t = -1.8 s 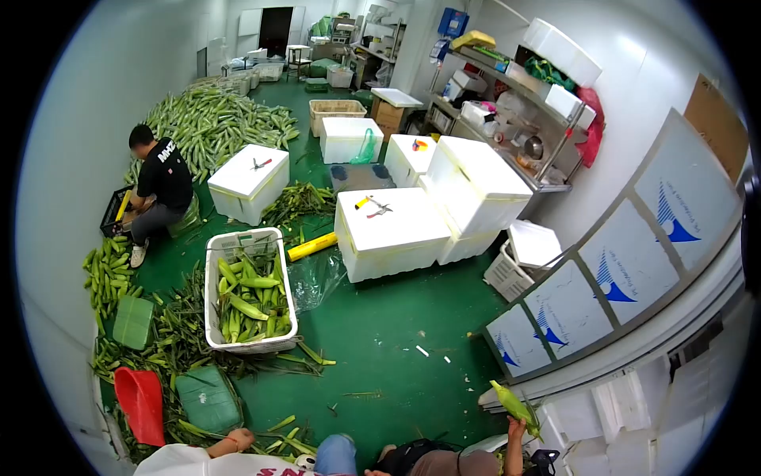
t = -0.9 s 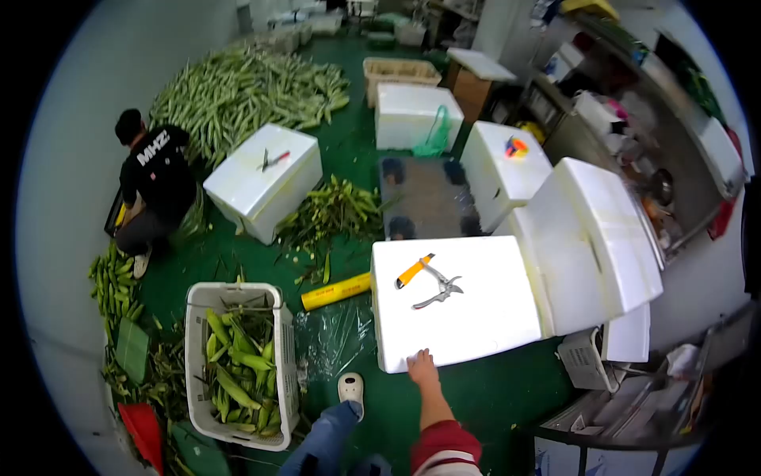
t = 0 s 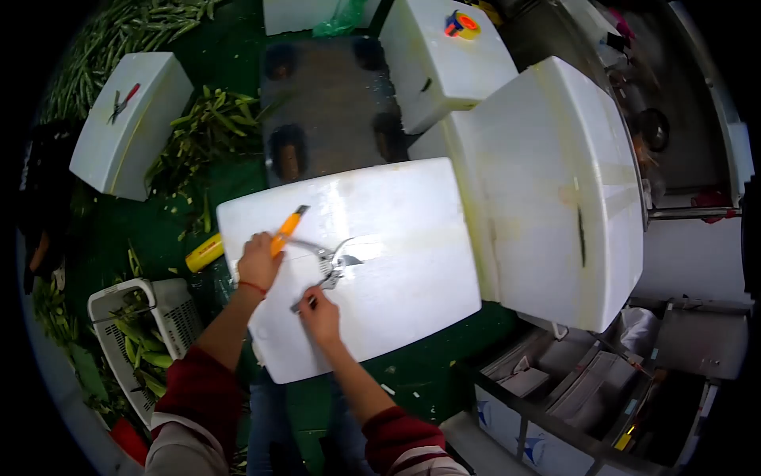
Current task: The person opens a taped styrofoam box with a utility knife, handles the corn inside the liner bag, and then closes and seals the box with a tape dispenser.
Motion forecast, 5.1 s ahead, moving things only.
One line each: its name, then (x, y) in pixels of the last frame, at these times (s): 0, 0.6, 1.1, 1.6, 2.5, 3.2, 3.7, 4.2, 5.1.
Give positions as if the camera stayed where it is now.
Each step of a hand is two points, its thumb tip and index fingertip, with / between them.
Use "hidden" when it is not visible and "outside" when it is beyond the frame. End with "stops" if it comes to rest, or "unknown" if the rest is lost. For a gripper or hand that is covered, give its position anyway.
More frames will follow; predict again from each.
orange utility knife: (287, 231) (281, 312) (206, 340) (227, 359) (235, 322) (202, 264) hidden hidden hidden
gray metal pruning shears: (327, 264) (654, 241) (613, 244) stops
white styrofoam box with lid: (354, 264) (354, 264) (354, 264) (347, 262) (359, 266) (331, 268) (329, 266) (327, 265) (323, 262)
left hand: (281, 255)/(271, 243) (289, 327)/(282, 320) (218, 350)/(219, 353) (236, 358)/(235, 355) (248, 318)/(247, 315) (205, 257)/(211, 256) (206, 241)/(207, 219) (205, 238)/(211, 217) (236, 339)/(243, 320)
right hand: (305, 302)/(309, 298) (639, 274)/(639, 269) (422, 249)/(422, 215) (236, 239)/(235, 215) (237, 238)/(237, 213) (237, 240)/(238, 217) (231, 241)/(235, 218) unknown

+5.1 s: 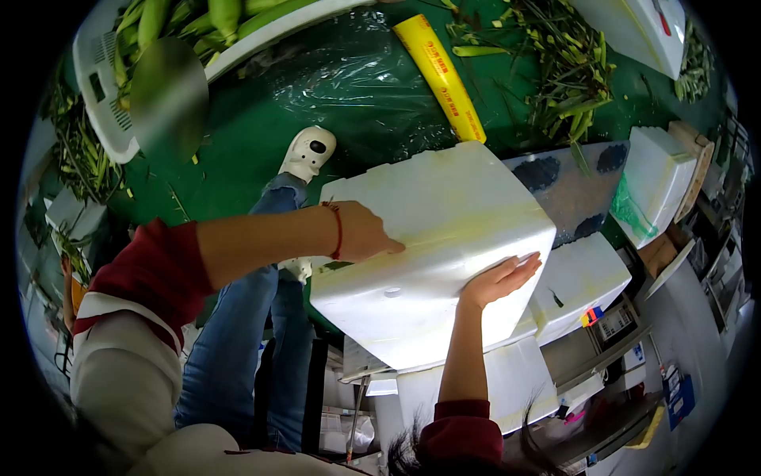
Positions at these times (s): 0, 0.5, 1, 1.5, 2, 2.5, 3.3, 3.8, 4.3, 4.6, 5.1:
orange utility knife: hidden (315, 278) (301, 282) (305, 298) (336, 325) hidden hidden (293, 351) (316, 326) (329, 332) (411, 267)
white styrofoam box with lid: (434, 252) (405, 293) (383, 303) (364, 307) (390, 325) (389, 317) (409, 343) (435, 277) (428, 263) (427, 260) (460, 255)
left hand: (369, 247)/(400, 250) (297, 280)/(326, 277) (294, 286)/(314, 275) (307, 300)/(300, 282) (337, 327)/(333, 315) (362, 352)/(365, 344) (379, 366)/(386, 358) (302, 344)/(306, 336) (318, 307)/(323, 304) (333, 306)/(337, 307) (450, 238)/(438, 237)
right hand: (518, 259)/(537, 253) (455, 274)/(485, 263) (389, 295)/(422, 286) (386, 297)/(421, 286) (389, 290)/(428, 277) (391, 286)/(430, 271) (396, 358)/(409, 346) (414, 356)/(430, 355) (415, 349)/(408, 344) (411, 356)/(399, 350) (388, 348)/(372, 341)

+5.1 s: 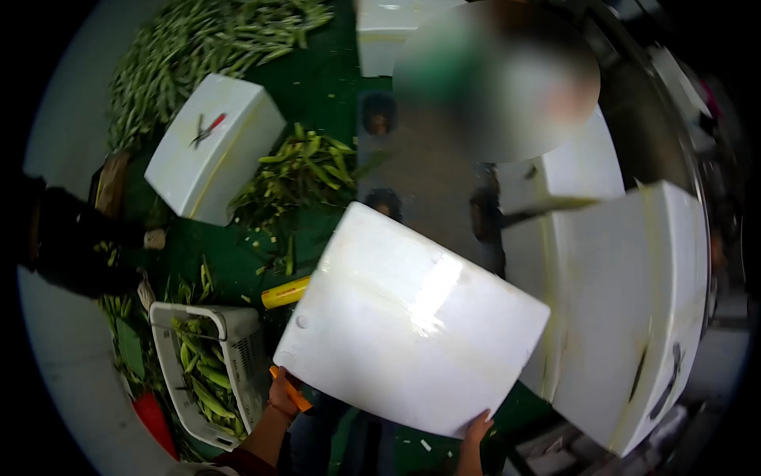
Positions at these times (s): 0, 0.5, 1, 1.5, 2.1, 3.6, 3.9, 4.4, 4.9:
orange utility knife: (291, 390) (424, 453) (528, 405) hidden hidden (519, 398) (520, 403) (484, 429) (444, 455)
white styrofoam box with lid: (410, 319) (423, 334) (452, 355) (450, 365) (416, 393) (472, 396) (469, 396) (462, 392) (442, 390)
left hand: (283, 368)/(290, 370) (442, 434)/(436, 430) (541, 351)/(546, 336) (507, 387)/(524, 369) (513, 345)/(512, 328) (539, 373)/(533, 366) stops
right hand: (488, 409)/(485, 414) (483, 433)/(488, 429) (532, 402)/(529, 399) (527, 357)/(528, 355) (511, 379)/(511, 375) (511, 405)/(524, 394) (513, 412)/(521, 399) (478, 436)/(488, 424) (438, 464)/(448, 452)

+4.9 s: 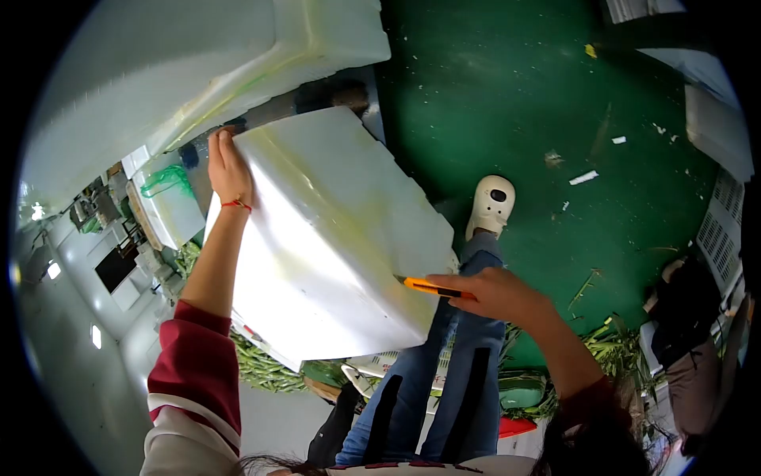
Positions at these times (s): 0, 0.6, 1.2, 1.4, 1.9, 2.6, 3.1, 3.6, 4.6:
orange utility knife: (438, 289) (508, 339) (379, 392) outside (79, 367) (284, 385) (298, 384) (313, 379) (308, 372)
white styrofoam box with lid: (333, 244) (315, 241) (283, 278) (268, 320) (287, 273) (316, 250) stops
green plastic liner bag: hidden hidden hidden (246, 429) (246, 429) (230, 317) (248, 315) (239, 327) (244, 329)
clear plastic film: hidden hidden hidden hidden (351, 222) (351, 222) (351, 231) (337, 226) (348, 238)
left hand: (221, 134)/(231, 128) (264, 330)/(248, 323) (269, 392)/(273, 372) (212, 417)/(207, 402) (264, 381)/(265, 373) (281, 388)/(287, 381) (294, 388)/(301, 381) (310, 384)/(316, 377) (306, 376)/(312, 374)
right hand: (459, 305)/(434, 281) (492, 356)/(502, 338) (363, 397)/(367, 374) (247, 467)/(211, 434) (93, 354)/(74, 331) (272, 341)/(252, 326) (259, 310)/(256, 307) (254, 339)/(262, 318) (277, 338)/(276, 337)

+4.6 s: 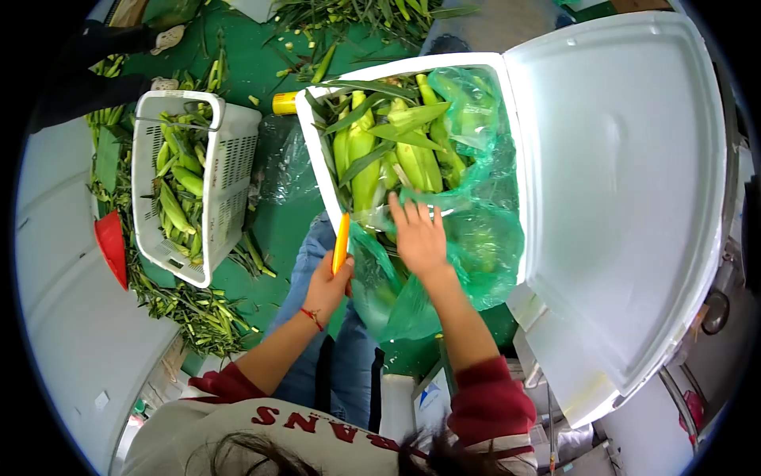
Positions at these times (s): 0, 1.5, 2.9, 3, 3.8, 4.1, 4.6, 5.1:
orange utility knife: (341, 244) (380, 320) (400, 334) (403, 336) (423, 358) (418, 386) (410, 325) (372, 365)
green plastic liner bag: (458, 244) (494, 279) (519, 219) (520, 211) (508, 230) (470, 312) (457, 316) (430, 315)
clear plastic film: (410, 208) (493, 261) (542, 81) (544, 76) (455, 140) stops
left hand: (350, 260)/(350, 263) (374, 334)/(367, 324) (377, 347)/(393, 323) (380, 347)/(398, 323) (403, 367)/(407, 353) (405, 387)/(403, 380) (389, 334)/(387, 325) (359, 371)/(357, 364)
right hand: (407, 229)/(397, 204) (504, 307)/(512, 302) (550, 81)/(558, 71) (553, 78)/(560, 74) (434, 283)/(435, 259) (463, 348)/(461, 333) (435, 353)/(428, 344) (446, 307)/(447, 295)

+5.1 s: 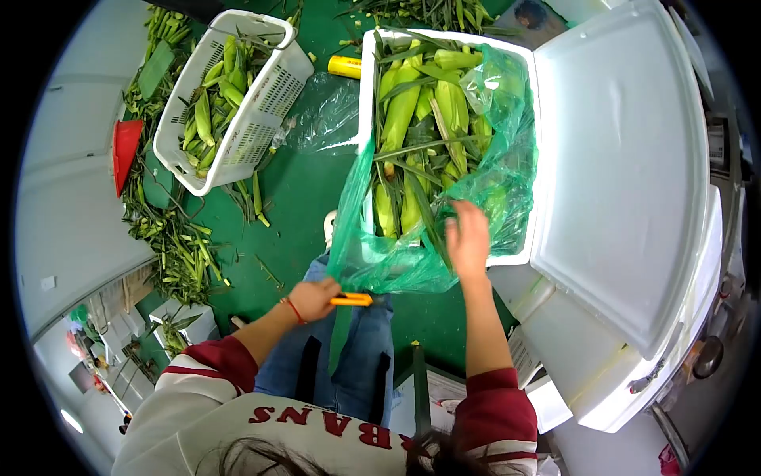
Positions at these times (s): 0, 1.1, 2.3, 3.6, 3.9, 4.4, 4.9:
orange utility knife: (350, 300) (351, 305) (316, 217) (321, 212) (314, 178) (324, 206) (324, 210)
green plastic liner bag: (434, 244) (443, 253) (424, 262) stops
ear of corn in green husk: (401, 107) (401, 107) (408, 113) (490, 122) (415, 143) (376, 209) (396, 170)
left hand: (333, 304)/(333, 294) (343, 315)/(336, 306) (322, 225)/(321, 224) (328, 219)/(329, 223) (325, 188)/(329, 192) (329, 231)/(352, 206) (341, 232)/(347, 199)
right hand: (456, 224)/(460, 209) (480, 258)/(486, 246) (392, 109)/(423, 112) (471, 155)/(488, 143) (431, 178)/(445, 147) (424, 196)/(400, 161) (440, 121)/(411, 126)

